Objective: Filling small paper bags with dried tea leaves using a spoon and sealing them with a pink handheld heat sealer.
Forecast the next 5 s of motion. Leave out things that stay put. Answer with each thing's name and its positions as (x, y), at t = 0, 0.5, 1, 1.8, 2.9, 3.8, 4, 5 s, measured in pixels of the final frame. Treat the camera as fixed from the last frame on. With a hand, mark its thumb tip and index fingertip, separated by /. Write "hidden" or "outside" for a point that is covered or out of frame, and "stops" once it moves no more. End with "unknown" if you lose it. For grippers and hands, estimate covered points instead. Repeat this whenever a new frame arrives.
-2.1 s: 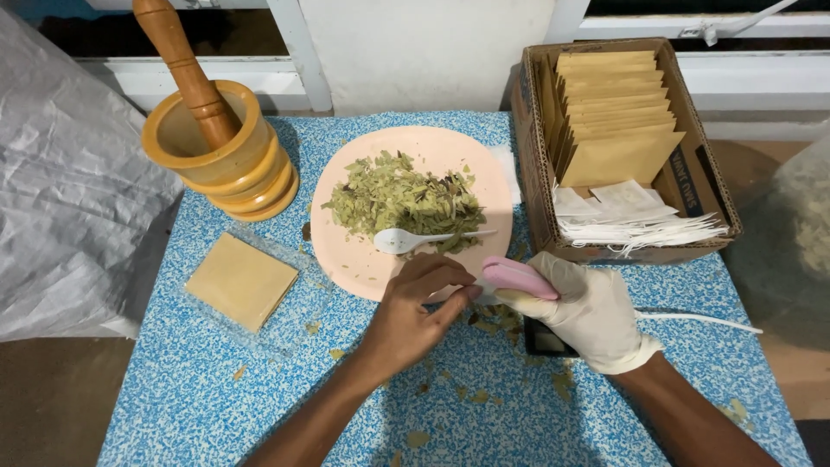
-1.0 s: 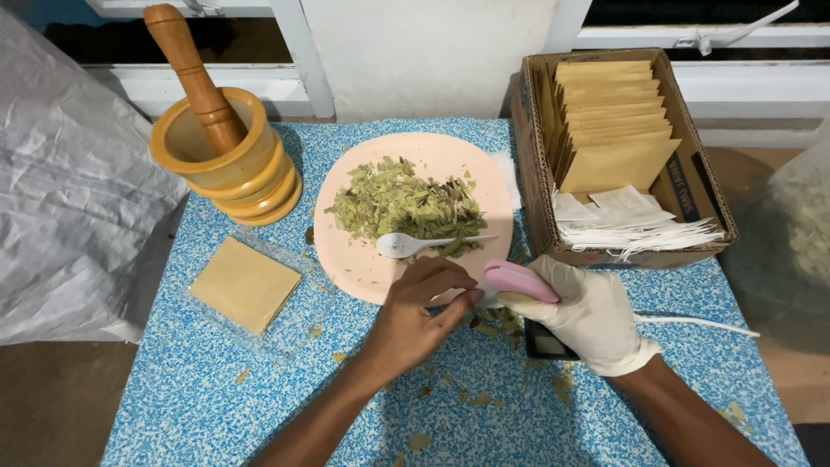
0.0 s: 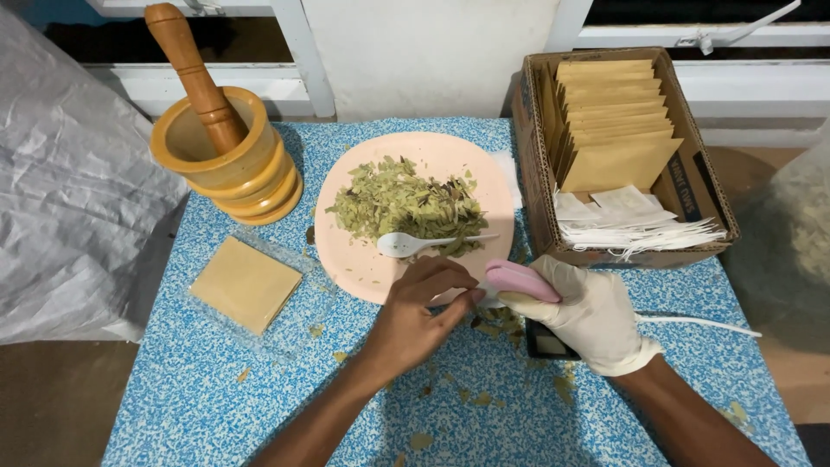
pink handheld heat sealer: (525, 282) (526, 282) (524, 281) (643, 323) (668, 345) stops
small white tea bag: (490, 298) (491, 300) (488, 296) (485, 268) (479, 258) (469, 283) (468, 280) (394, 204)
left hand: (476, 292)/(478, 290) (477, 292)/(480, 289) (477, 290)/(478, 287) (461, 280)/(461, 270) (453, 269)/(453, 266) (477, 308)/(484, 292) (466, 297)/(468, 292) (395, 216)/(397, 213)
right hand: (511, 294)/(537, 287) (511, 291)/(535, 285) (510, 292)/(541, 288) (605, 335)/(649, 283) (483, 271)/(483, 252) (477, 303)/(485, 301) (478, 302)/(472, 283) (352, 341)/(351, 339)

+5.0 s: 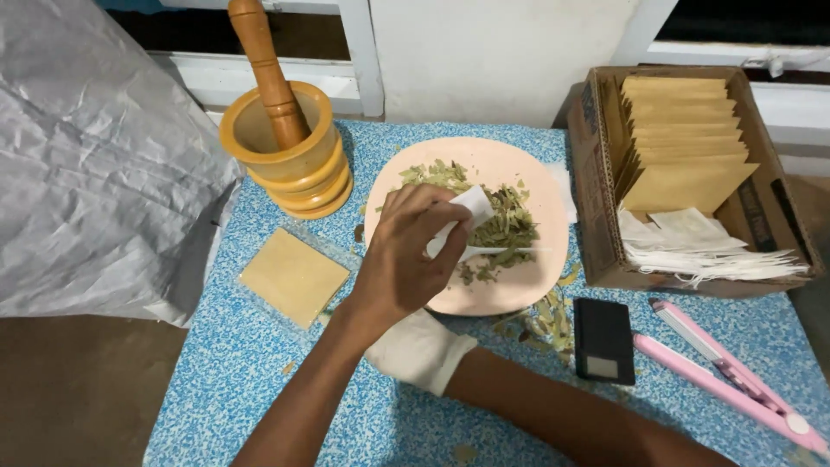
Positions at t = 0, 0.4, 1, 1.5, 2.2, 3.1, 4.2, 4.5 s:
small white tea bag: (467, 211) (464, 220) (457, 216) (449, 215) (444, 214) (455, 231) (489, 262) (498, 267)
brown paper envelope: hidden (291, 275) (291, 275) (291, 276) (300, 277) (464, 314) (518, 324) (517, 336)
left hand: (467, 224)/(469, 221) (456, 231)/(466, 228) (451, 231)/(458, 230) (439, 228)/(447, 228) (436, 228)/(442, 225) (451, 244)/(456, 243) (495, 281)/(497, 278) (504, 288)/(505, 283)
right hand: (387, 343)/(386, 340) (354, 350)/(342, 302) (406, 296)/(396, 268) (428, 289)/(418, 267) (413, 319)/(399, 300) (511, 302)/(492, 289) (538, 302)/(529, 287) (534, 302)/(528, 290)

